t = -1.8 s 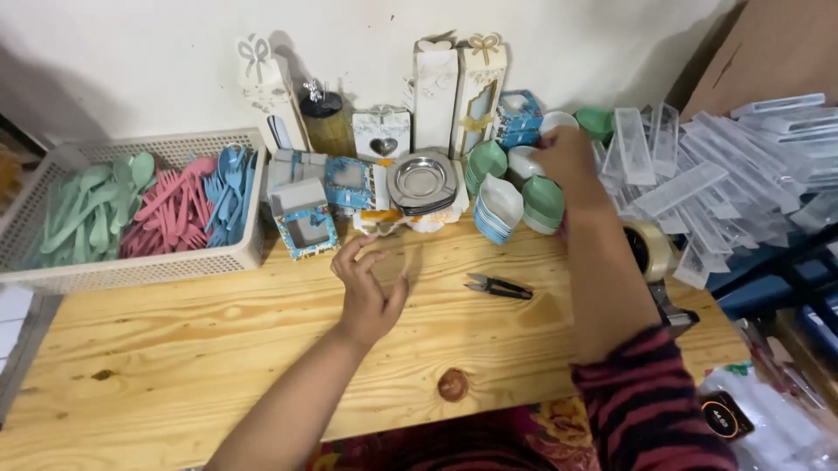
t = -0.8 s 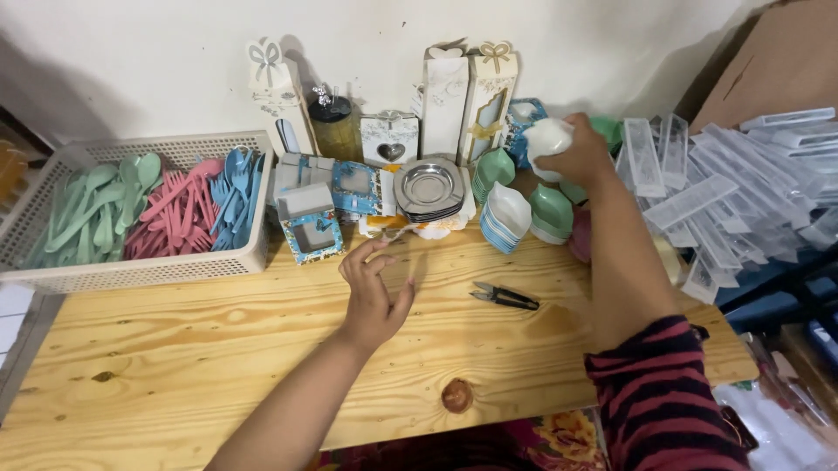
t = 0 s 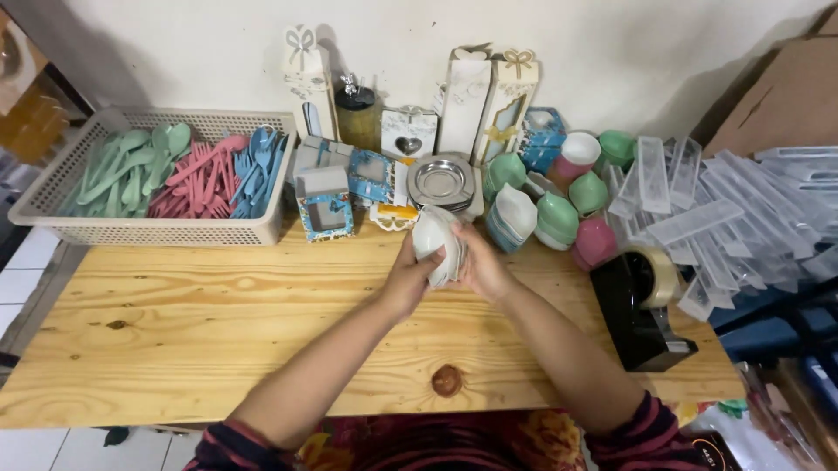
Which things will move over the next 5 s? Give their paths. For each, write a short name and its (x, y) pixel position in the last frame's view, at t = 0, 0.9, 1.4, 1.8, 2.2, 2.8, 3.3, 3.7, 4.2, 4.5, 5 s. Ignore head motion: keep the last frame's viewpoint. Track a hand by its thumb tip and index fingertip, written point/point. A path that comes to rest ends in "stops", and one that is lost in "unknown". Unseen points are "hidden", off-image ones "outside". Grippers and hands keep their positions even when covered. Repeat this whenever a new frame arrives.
stack of white leaf-shaped dishes: (440, 247) (468, 240) (467, 245) (468, 248) (467, 247) (464, 237) (461, 229) stops
white leaf-shaped dish: hidden (469, 226) (468, 230) (471, 231) (476, 222) (432, 242) (418, 237) (420, 241) (420, 258) (428, 265) (429, 270)
black thread snips: (502, 288) (502, 288) (502, 288) (502, 288) (502, 288) (502, 288) (502, 290) (497, 297) (477, 235) (468, 238) (459, 248)
left hand: (444, 247)/(425, 220) (444, 257)/(437, 233) (451, 267)/(450, 234) (452, 269)/(454, 243) (446, 261)/(439, 233) (449, 260)/(425, 210) (436, 251)/(405, 213) (429, 260)/(405, 212) (416, 244)/(411, 222) (444, 247)/(444, 232) (442, 252)/(445, 243)
right hand: (453, 215)/(444, 218) (486, 223)/(499, 218) (487, 221)/(492, 221) (486, 259)/(488, 241) (496, 234)/(494, 230) (460, 261)/(463, 254) (508, 306)/(515, 286) (501, 312)/(504, 291) (484, 245)/(462, 230) (466, 247)/(450, 216) (459, 251)/(437, 226)

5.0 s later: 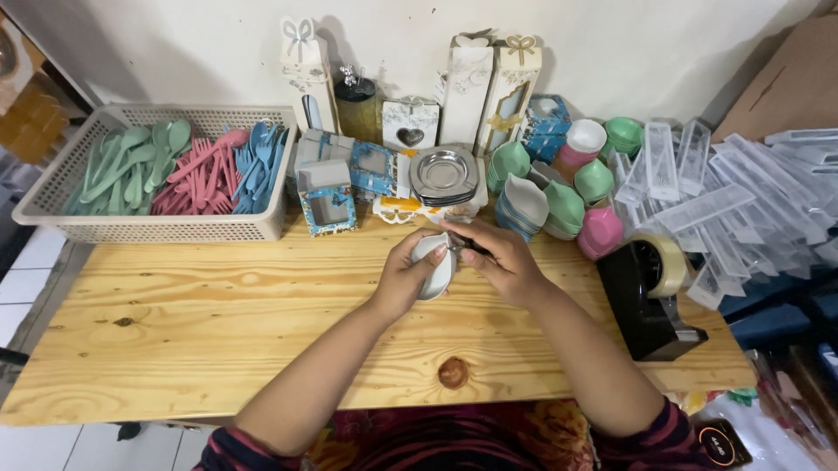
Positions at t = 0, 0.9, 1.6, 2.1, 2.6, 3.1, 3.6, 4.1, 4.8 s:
left hand: (446, 248)/(450, 238) (447, 248)/(451, 240) (449, 255)/(451, 243) (451, 264)/(456, 252) stops

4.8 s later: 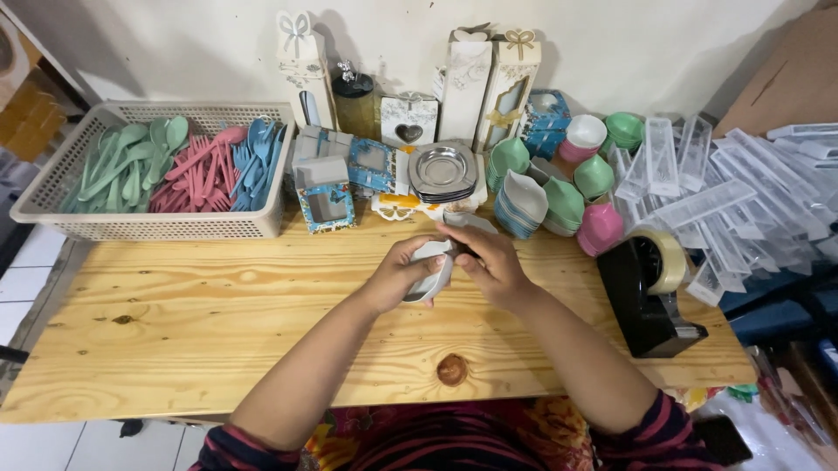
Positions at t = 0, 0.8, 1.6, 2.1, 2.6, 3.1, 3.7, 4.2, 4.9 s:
black thread snips: (458, 249) (458, 256) (455, 251) (478, 247) (479, 247) (464, 247) (455, 242) stops
left hand: (446, 262)/(454, 248) (449, 271)/(460, 253) (447, 269)/(456, 251) (457, 261)/(459, 251) (436, 241)/(444, 233) (462, 285)/(453, 242) (448, 273)/(441, 231) stops
right hand: (458, 257)/(440, 228) (458, 262)/(435, 229) (461, 254)/(438, 232) (452, 248)/(452, 242) (447, 244)/(450, 231) (457, 244)/(439, 214) (454, 249)/(443, 216) (458, 247)/(444, 222) (459, 253)/(443, 226)

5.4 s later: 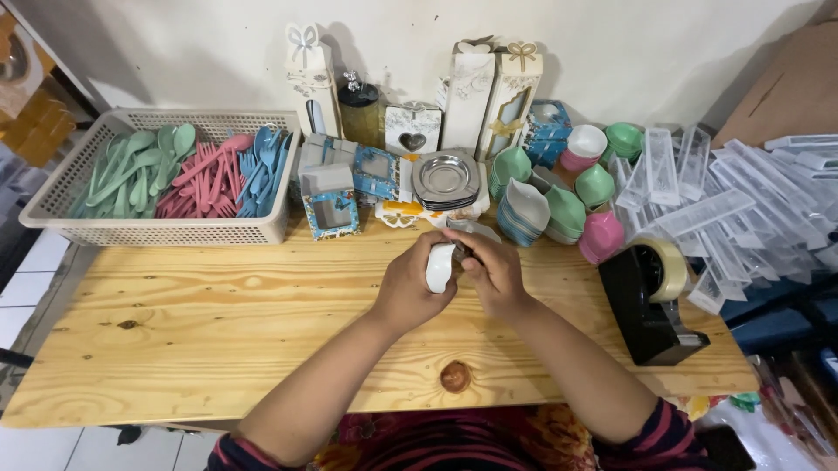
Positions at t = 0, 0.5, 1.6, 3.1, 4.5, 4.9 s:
white leaf-shaped dish: (441, 267) (445, 273) (447, 281) (451, 250) (452, 246) (463, 238)
black thread snips: (461, 254) hidden hidden (483, 242) (485, 243) (500, 236)
left hand: (456, 280)/(447, 240) (459, 288)/(454, 248) (465, 293)/(474, 267) (506, 315)/(513, 303) (492, 306)/(494, 295) (488, 307)/(480, 293)
right hand: (469, 257)/(447, 229) (484, 231)/(476, 239) (482, 235)/(471, 239) (477, 245)/(482, 226) (475, 244)/(479, 230) (483, 230)/(496, 225)

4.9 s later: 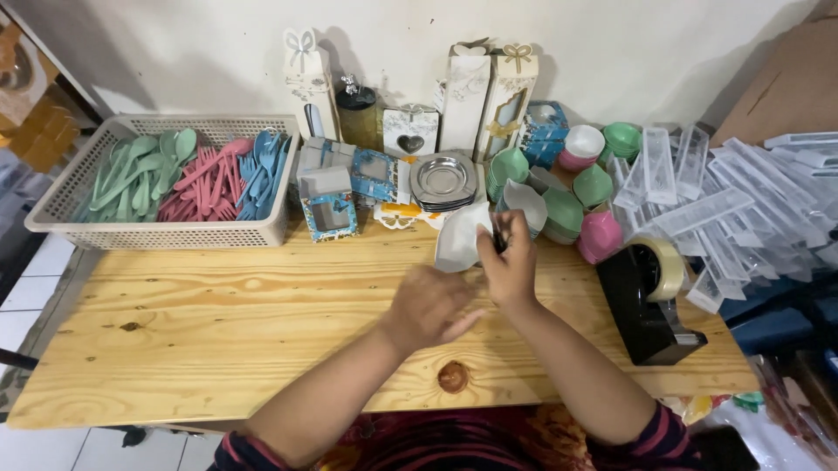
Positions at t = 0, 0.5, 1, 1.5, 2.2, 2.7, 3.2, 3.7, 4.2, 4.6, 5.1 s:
white leaf-shaped dish: (461, 239) (435, 239) (414, 248) (417, 248) (423, 256) (424, 255) (418, 252) (429, 257) (431, 269) (432, 276) (424, 300)
black thread snips: (498, 237) (489, 247) (452, 267) (424, 275) (436, 264) (425, 275) (455, 262) (456, 277) (458, 263) (434, 281) (427, 293)
left hand: (485, 308)/(476, 294) (424, 238)/(423, 240) (423, 236)/(407, 216) (422, 250)/(409, 220) (427, 259)/(425, 224) (426, 263)/(426, 224) (425, 251)/(415, 222) (438, 258)/(434, 231) (438, 267)/(443, 238) (441, 272)/(450, 247) (438, 284)/(452, 267)
right hand: (481, 231)/(494, 227) (457, 241)/(471, 222) (442, 274)/(445, 245) (426, 281)/(421, 257) (435, 272)/(431, 250) (429, 281)/(426, 263) (433, 282)/(439, 242) (427, 278)/(429, 279) (450, 273)/(441, 241) (436, 291)/(427, 265) (437, 301)/(430, 283)

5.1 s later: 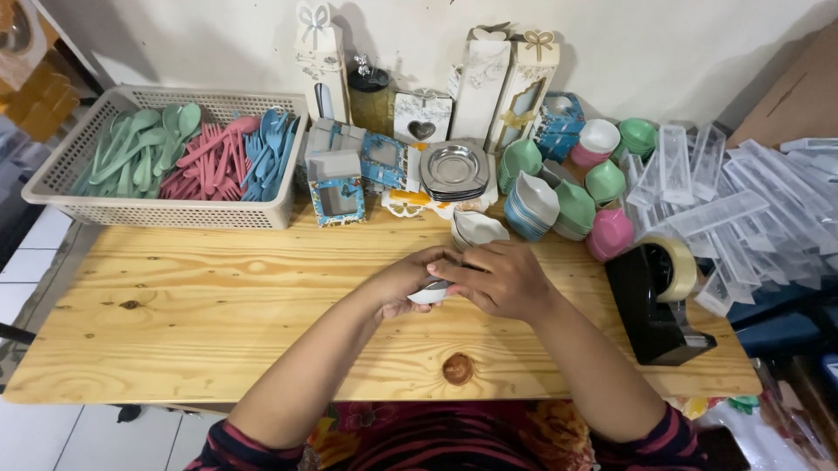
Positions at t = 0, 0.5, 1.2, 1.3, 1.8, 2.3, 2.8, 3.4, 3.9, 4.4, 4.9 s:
white leaf-shaped dish: (429, 290) (428, 293) (431, 300) (430, 299) (426, 304) (427, 305) (426, 306) (428, 305) (427, 305) (441, 256) (433, 244)
black thread snips: (437, 284) (436, 288) (437, 292) (436, 293) (431, 298) (431, 299) (429, 301) (429, 299) (429, 301) (480, 244) (438, 265)
left hand: (445, 274)/(459, 258) (447, 279)/(461, 262) (444, 290)/(460, 266) (444, 292)/(459, 266) (446, 283)/(461, 270) (445, 290)/(462, 274) (440, 293)/(463, 274) (447, 286)/(464, 274) (450, 284)/(463, 274) (445, 260)/(446, 231) (435, 247)/(434, 218)
right hand: (447, 292)/(440, 273) (444, 293)/(434, 278) (450, 294)/(436, 278) (452, 298)/(435, 279) (439, 306)/(427, 287) (440, 311)/(429, 293) (441, 312)/(431, 296) (439, 312)/(427, 295) (438, 314)/(426, 295) (489, 261)/(471, 224) (447, 271)/(432, 242)

